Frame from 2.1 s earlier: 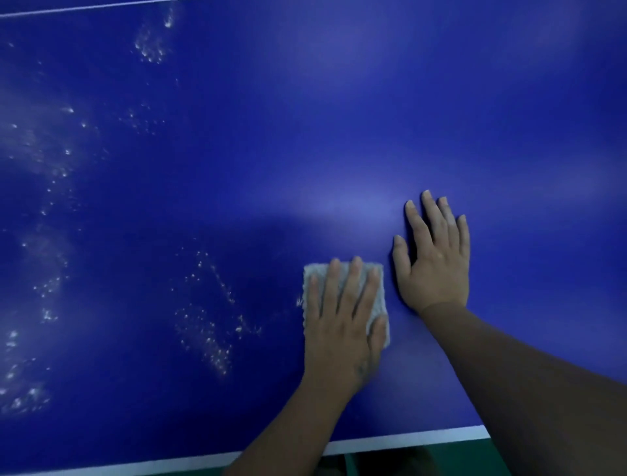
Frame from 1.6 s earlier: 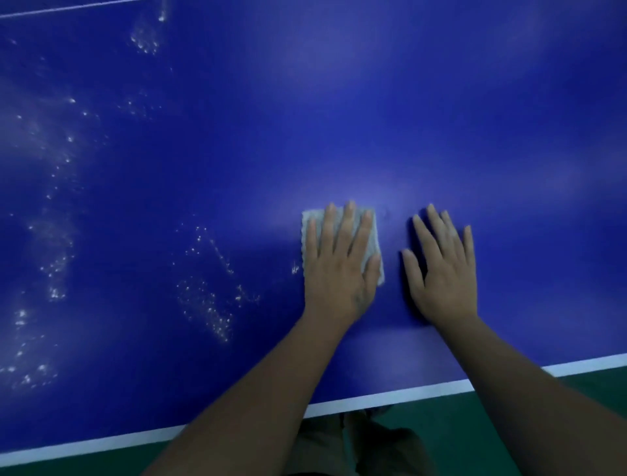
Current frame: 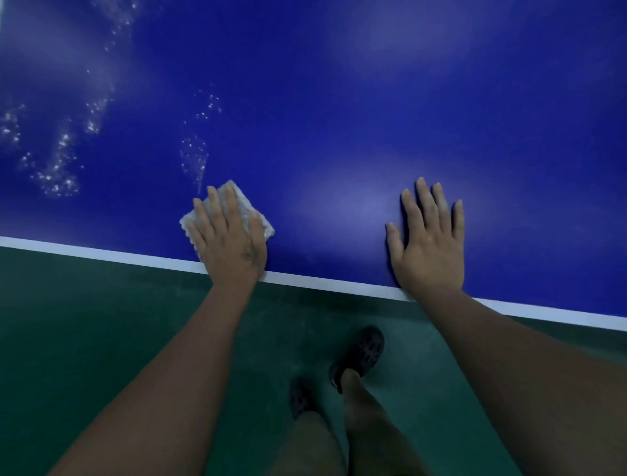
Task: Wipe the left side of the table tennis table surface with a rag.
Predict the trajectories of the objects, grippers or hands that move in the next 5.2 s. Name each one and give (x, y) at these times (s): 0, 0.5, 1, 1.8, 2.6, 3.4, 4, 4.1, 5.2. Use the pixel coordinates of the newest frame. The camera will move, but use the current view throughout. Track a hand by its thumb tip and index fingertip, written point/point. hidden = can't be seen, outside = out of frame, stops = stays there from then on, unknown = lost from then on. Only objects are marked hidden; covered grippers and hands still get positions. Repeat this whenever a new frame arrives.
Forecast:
light blue rag: (226, 224) (244, 196) (283, 272) (321, 201) (315, 263) (268, 41) outside outside outside
left hand: (247, 215)/(221, 190) (264, 185)/(236, 161) (306, 277)/(299, 241) (345, 198)/(327, 165) (340, 270)/(336, 231) (290, 41)/(295, 6) outside outside outside
right hand: (395, 221)/(415, 187) (396, 222)/(417, 188) (395, 221)/(416, 187) (396, 220)/(417, 188) (395, 221)/(407, 193) (300, 50)/(312, 27) (298, 28)/(316, 3) stops

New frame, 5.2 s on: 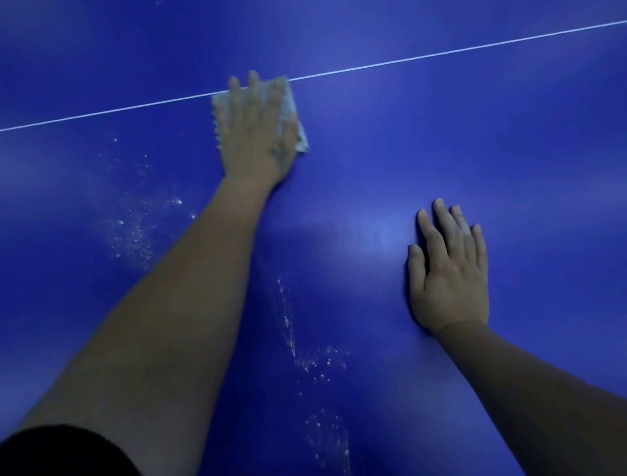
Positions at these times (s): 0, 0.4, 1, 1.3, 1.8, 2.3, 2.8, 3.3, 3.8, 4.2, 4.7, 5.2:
light blue rag: (259, 122) (262, 301) (310, 225) (352, 381) (359, 351) (275, 225) (280, 413) (360, 453) (370, 437) (323, 384) outside outside
left hand: (286, 116)/(270, 84) (293, 294)/(262, 259) (343, 219)/(318, 183) (387, 384)/(374, 339) (393, 352)/(379, 308) (305, 220)/(281, 183) (312, 400)/(277, 365) (395, 448)/(374, 403) (407, 437)/(387, 389) (358, 382)/(335, 336) outside outside
right hand: (421, 242)/(432, 209) (421, 242)/(433, 209) (418, 245)/(429, 210) (423, 249)/(435, 214) (438, 365)/(449, 323) (438, 364)/(451, 324) (439, 365)/(451, 324) (440, 373)/(451, 328) (465, 460)/(469, 412) (468, 460)/(471, 413) (470, 474)/(474, 419) (470, 469)/(476, 418)

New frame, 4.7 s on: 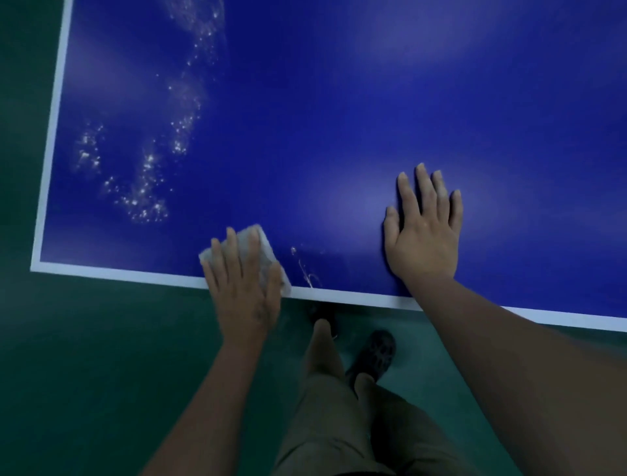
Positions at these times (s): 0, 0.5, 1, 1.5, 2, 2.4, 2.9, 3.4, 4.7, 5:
light blue rag: (245, 268) (243, 267) (313, 215) (274, 238) (232, 239) (295, 270) (295, 240) (260, 105) (206, 55) (221, 8)
left hand: (268, 263)/(245, 232) (263, 262)/(242, 231) (340, 208)/(314, 178) (298, 223)/(270, 198) (247, 229)/(226, 204) (319, 267)/(298, 236) (316, 243)/(310, 207) (281, 109)/(285, 76) (229, 58)/(224, 24) (239, 6)/outside
right hand: (394, 205)/(411, 172) (396, 204)/(413, 172) (395, 205)/(412, 171) (396, 204)/(413, 170) (398, 205)/(414, 171) (398, 205)/(414, 172) (393, 203)/(408, 172) (305, 78)/(322, 58) (284, 48)/(314, 34) (285, 50)/(314, 35)

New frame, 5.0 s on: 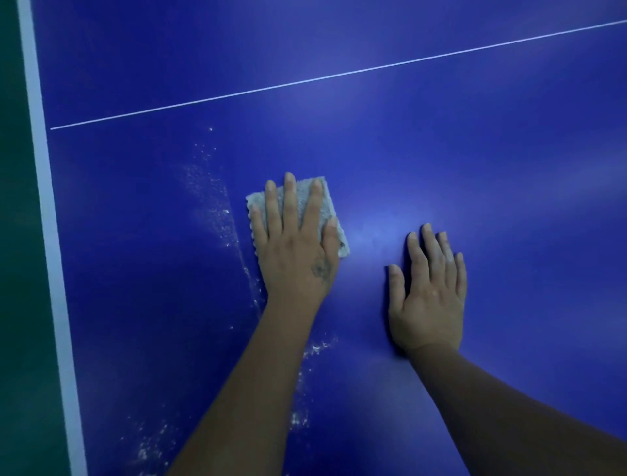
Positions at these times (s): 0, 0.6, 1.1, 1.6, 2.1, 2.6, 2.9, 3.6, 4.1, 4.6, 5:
light blue rag: (297, 225) (288, 148) (230, 291) (237, 246) (318, 361) (323, 351) (332, 354) (248, 406) (249, 376) (297, 337) outside
left hand: (325, 221)/(308, 184) (316, 145)/(305, 109) (258, 279)/(230, 244) (264, 234)/(232, 203) (350, 359)/(336, 317) (354, 349)/(340, 306) (368, 357)/(356, 311) (279, 393)/(249, 354) (279, 365)/(251, 328) (328, 325)/(298, 291) outside/(356, 451)
right hand: (399, 263)/(420, 234) (401, 264)/(423, 234) (399, 265)/(422, 233) (400, 265)/(422, 233) (400, 265)/(422, 234) (405, 316)/(415, 276) (412, 368)/(417, 328) (412, 367)/(416, 328) (413, 369)/(418, 329) (415, 377)/(419, 335) (472, 436)/(465, 396)

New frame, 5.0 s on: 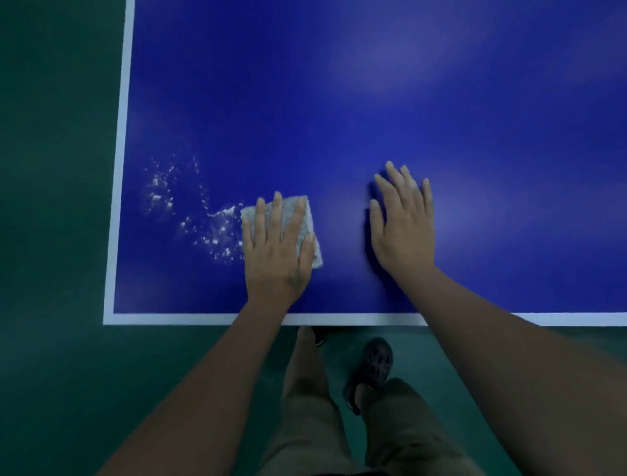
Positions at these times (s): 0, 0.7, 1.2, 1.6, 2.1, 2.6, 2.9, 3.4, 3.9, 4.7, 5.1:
light blue rag: (281, 236) (308, 268) (289, 314) (293, 219) (254, 304) (297, 292) (287, 295) (143, 294) (233, 320) (127, 284) (228, 295)
left hand: (303, 236)/(292, 201) (330, 263)/(315, 229) (311, 309)/(295, 275) (313, 216)/(303, 183) (271, 297)/(252, 268) (323, 291)/(313, 255) (313, 296)/(308, 260) (159, 287)/(143, 261) (258, 320)/(247, 284) (142, 276)/(130, 250) (254, 293)/(241, 258)
right hand: (380, 198)/(385, 174) (380, 230)/(392, 201) (378, 230)/(391, 200) (379, 230)/(391, 201) (379, 230)/(391, 201) (380, 230)/(392, 202) (336, 251)/(343, 224) (299, 253)/(316, 223) (306, 252)/(317, 226) (300, 240)/(318, 213) (307, 237)/(318, 216)

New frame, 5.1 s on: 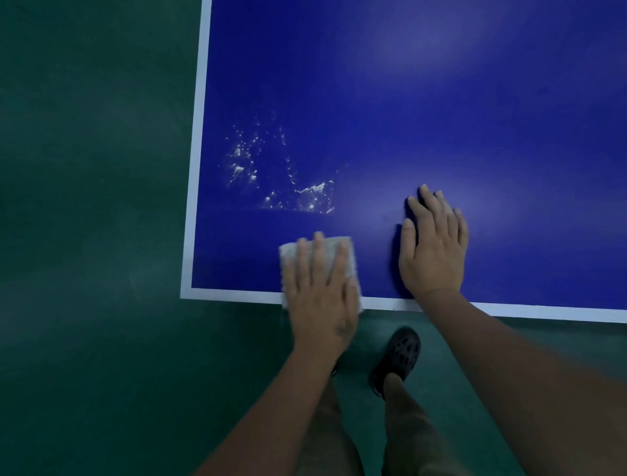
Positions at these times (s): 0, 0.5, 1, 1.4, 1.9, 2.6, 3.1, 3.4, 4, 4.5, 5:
light blue rag: (320, 276) (237, 221) (218, 261) (363, 222) (210, 213) (318, 166) (211, 151) (216, 96) (277, 214) (287, 195) (204, 266)
left hand: (348, 275)/(335, 238) (242, 212)/(238, 189) (239, 243)/(212, 221) (394, 237)/(392, 197) (230, 206)/(208, 177) (345, 175)/(342, 139) (216, 143)/(188, 123) (223, 79)/(195, 63) (305, 224)/(299, 185) (312, 208)/(315, 171) (228, 268)/(211, 234)
right hand: (412, 220)/(418, 198) (397, 207)/(415, 182) (399, 207)/(415, 182) (418, 180)/(415, 172) (372, 173)/(390, 146) (378, 140)/(384, 125) (363, 144)/(379, 120) (366, 145)/(381, 120) (362, 144)/(376, 122) (349, 225)/(360, 198) (347, 227)/(360, 199)

